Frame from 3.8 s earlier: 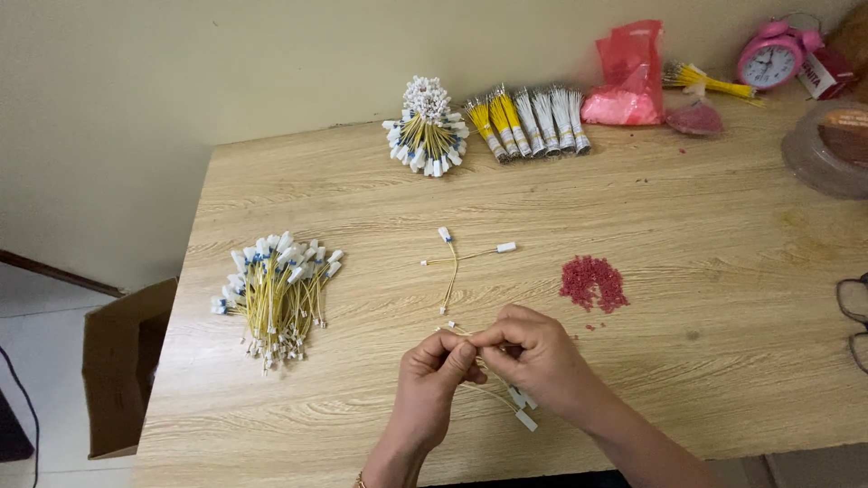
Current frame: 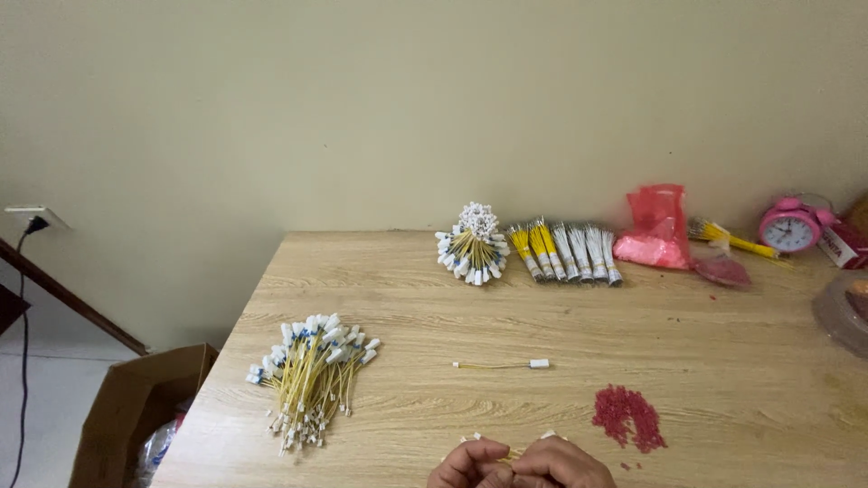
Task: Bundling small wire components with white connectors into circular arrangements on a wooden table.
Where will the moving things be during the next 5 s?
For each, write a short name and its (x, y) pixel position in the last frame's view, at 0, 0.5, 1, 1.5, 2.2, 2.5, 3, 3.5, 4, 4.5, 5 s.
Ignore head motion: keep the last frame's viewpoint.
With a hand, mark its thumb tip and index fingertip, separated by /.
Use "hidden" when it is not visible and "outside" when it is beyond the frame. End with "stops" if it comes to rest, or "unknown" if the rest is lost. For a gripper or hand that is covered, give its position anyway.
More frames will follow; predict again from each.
single yellow wire with white connector: (502, 366) (502, 366) (502, 366) (502, 366) (502, 366) (502, 366) (496, 371) (530, 448) (532, 447) (504, 467) (503, 469)
single yellow wire with white connector: (510, 464) (502, 475) outside outside hidden hidden hidden hidden hidden hidden hidden
left hand: (509, 473)/(506, 454) (496, 479)/(489, 458) outside/(495, 470) outside/(497, 475) (438, 424)/(436, 415) (454, 376)/(449, 359) (450, 378)/(450, 374) (476, 442)/(478, 434) (487, 463)/(482, 446) (496, 473)/(490, 452) (499, 477)/(491, 451)
right hand: (510, 481)/(512, 472) (511, 482)/(506, 478) outside outside (643, 471)/(638, 462) (633, 468)/(636, 463) (640, 477)/(638, 469) (532, 478)/(527, 467) (508, 471)/(502, 462) (505, 478)/(499, 469) (505, 479)/(502, 472)

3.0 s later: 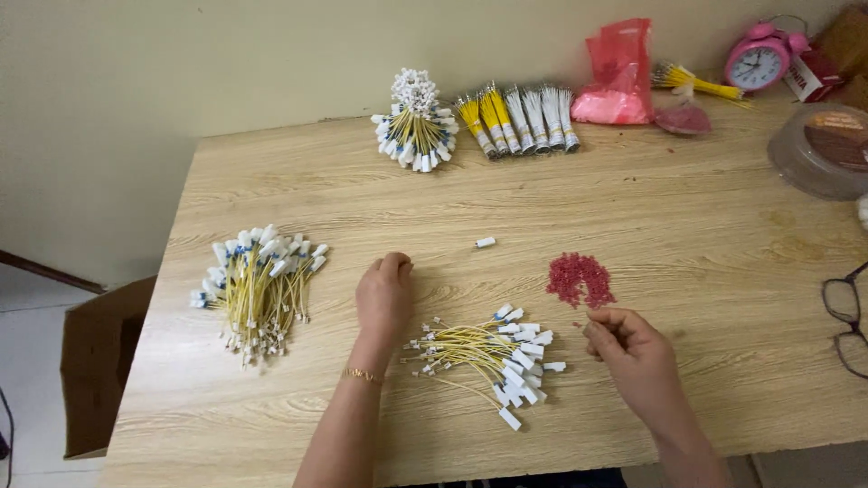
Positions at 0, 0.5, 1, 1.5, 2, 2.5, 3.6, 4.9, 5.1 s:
bundle of yellow wires with white connectors: (486, 352) (486, 352) (486, 352) (486, 352) (486, 352) (486, 352) (490, 350) (476, 329) (472, 343)
single yellow wire with white connector: (452, 253) (485, 322) (484, 322) (457, 345) (455, 347) (460, 354) hidden hidden hidden
left hand: (406, 267)/(406, 263) (433, 325)/(435, 317) (444, 342)/(438, 327) (452, 350)/(445, 332) (454, 353)/(446, 331) (456, 358)/(447, 334) (461, 349)/(467, 329) (479, 389)/(424, 307) (487, 388)/(435, 308)
right hand: (591, 329)/(590, 322) (489, 347)/(484, 338) (461, 347)/(455, 340) (458, 354)/(452, 347) (458, 355)/(455, 349) (467, 356)/(461, 354) (555, 375)/(544, 361) (464, 323)/(459, 316) (462, 326)/(458, 315)

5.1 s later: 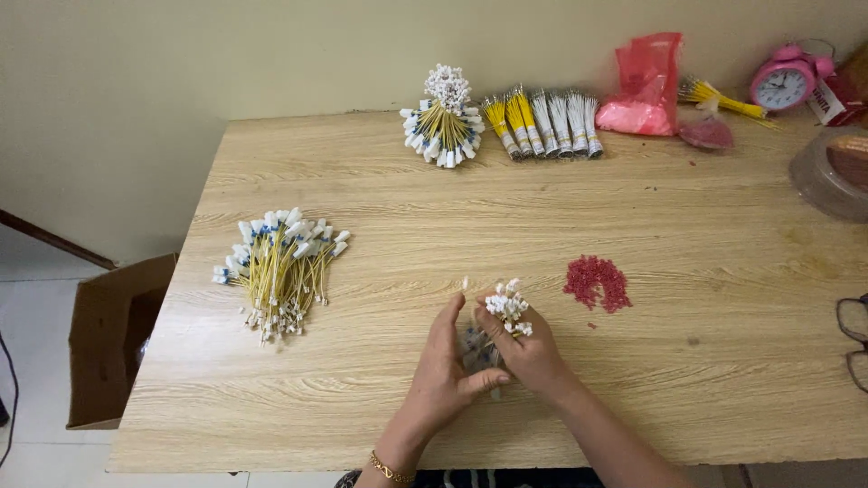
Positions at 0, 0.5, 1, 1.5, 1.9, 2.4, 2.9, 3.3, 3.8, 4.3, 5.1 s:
bundle of yellow wires with white connectors: (494, 332) (506, 320) (529, 310) (502, 338) (489, 331) (482, 340) (475, 350) (500, 345) (469, 346) (483, 396) (470, 408)
single yellow wire with white connector: hidden (471, 384) (456, 353) (472, 338) hidden hidden hidden hidden hidden hidden hidden
left hand: (505, 376)/(457, 297) (480, 355)/(453, 323) (460, 375)/(451, 378) (476, 348)/(469, 334) (450, 312)/(457, 281) (541, 351)/(535, 274) (465, 321)/(475, 270) (507, 370)/(483, 299) (492, 342)/(492, 311) (496, 352)/(507, 389) (507, 380)/(501, 383)
right hand: (482, 317)/(477, 306) (495, 301)/(487, 296) (518, 285)/(502, 289) (483, 322)/(471, 321) (479, 323)/(475, 311) (456, 324)/(447, 301) (473, 304)/(464, 297) (484, 325)/(464, 286) (446, 357)/(454, 301) (479, 348)/(447, 318) (470, 350)/(447, 330)

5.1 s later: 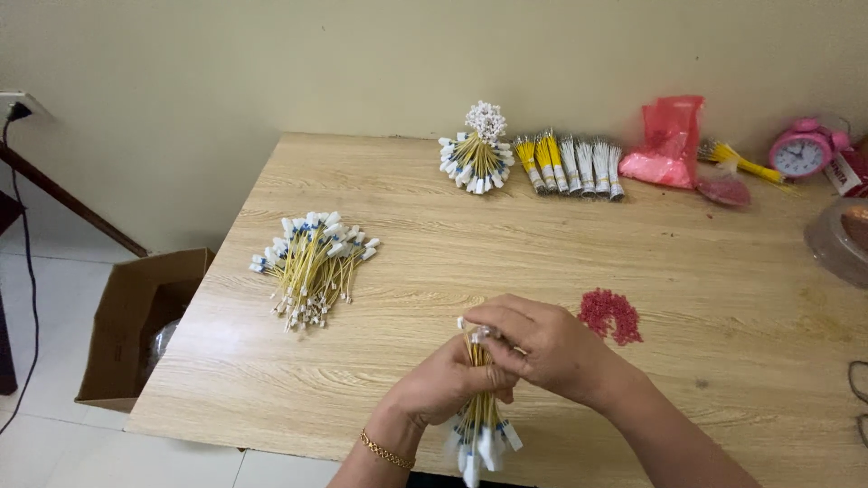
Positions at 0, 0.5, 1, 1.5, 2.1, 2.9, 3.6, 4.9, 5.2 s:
bundle of yellow wires with white connectors: (480, 393) (483, 388) (482, 390) (484, 398) (475, 368) (480, 395) stops
left hand: (516, 377)/(510, 380) (503, 369)/(506, 379) (509, 360)/(508, 371) (508, 363)/(509, 373) (496, 337)/(504, 337) (505, 366)/(497, 368) (493, 360)/(492, 359) (505, 370)/(498, 368) (502, 364)/(499, 365)
right hand: (486, 338)/(467, 316) (483, 350)/(465, 316) (478, 351)/(459, 314) (477, 347)/(462, 330) (525, 299)/(504, 253) (480, 342)/(458, 317) (478, 347)/(462, 327) (483, 345)/(458, 317) (485, 344)/(461, 314)

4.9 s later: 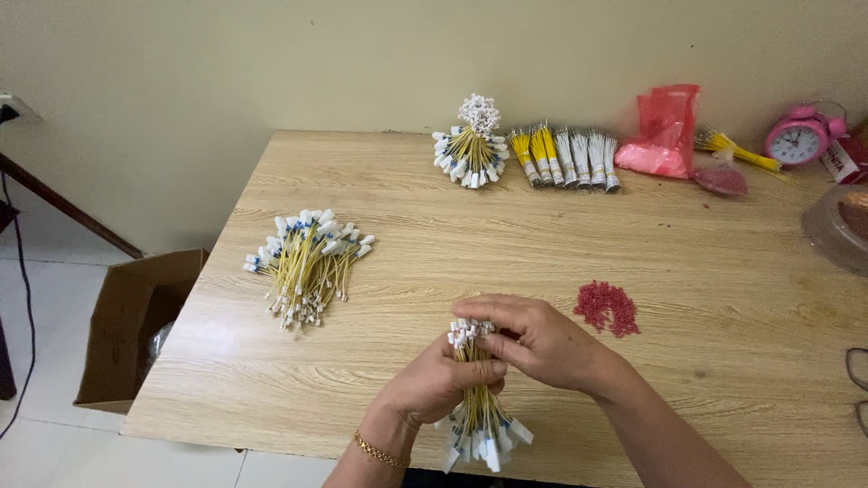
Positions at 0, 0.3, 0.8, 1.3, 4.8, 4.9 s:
bundle of yellow wires with white connectors: (477, 390) (477, 390) (473, 390) (471, 397) (394, 378) (398, 380)
small handful of yellow connector wires: hidden hidden hidden hidden (503, 227) (501, 251)
left hand: (503, 366)/(496, 364) (500, 360)/(497, 361) (499, 358)/(498, 363) (488, 366)/(490, 374) (415, 377)/(429, 386) (416, 378)/(431, 386)
right hand: (481, 342)/(455, 314) (483, 340)/(458, 311) (486, 342)/(459, 323) (475, 350)/(449, 326) (496, 210)/(490, 207) (494, 233)/(493, 224)

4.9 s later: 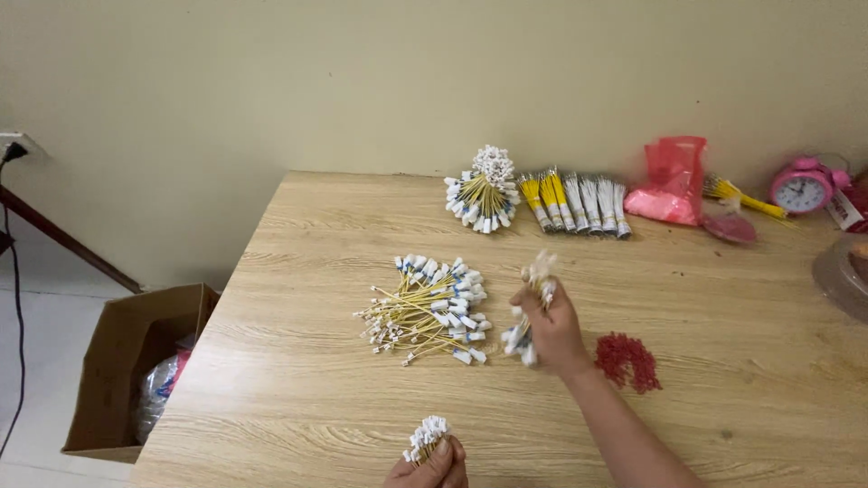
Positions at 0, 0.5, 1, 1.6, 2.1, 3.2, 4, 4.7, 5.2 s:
bundle of yellow wires with white connectors: (427, 450) (433, 451) (439, 453) (401, 417) (401, 386) (419, 393) (412, 395) (458, 394) (478, 396)
small handful of yellow connector wires: (532, 309) (540, 326) (543, 337) (517, 354) (479, 353) (474, 355) (497, 354) (492, 368) hidden
left hand: (447, 448)/(462, 456) (454, 448)/(468, 457) (460, 450)/(474, 460) (408, 366)/(423, 373) (426, 343)/(422, 371) (436, 350)/(446, 364) (435, 350)/(436, 383) (468, 364)/(477, 354) (491, 392)/(485, 353)
right hand: (524, 291)/(522, 281) (537, 296)/(530, 296) (539, 306)/(531, 303) (503, 331)/(489, 328) (483, 362)/(473, 367) (488, 361)/(471, 353) (479, 363)/(467, 359) (470, 355)/(449, 326) (472, 363)/(465, 320)

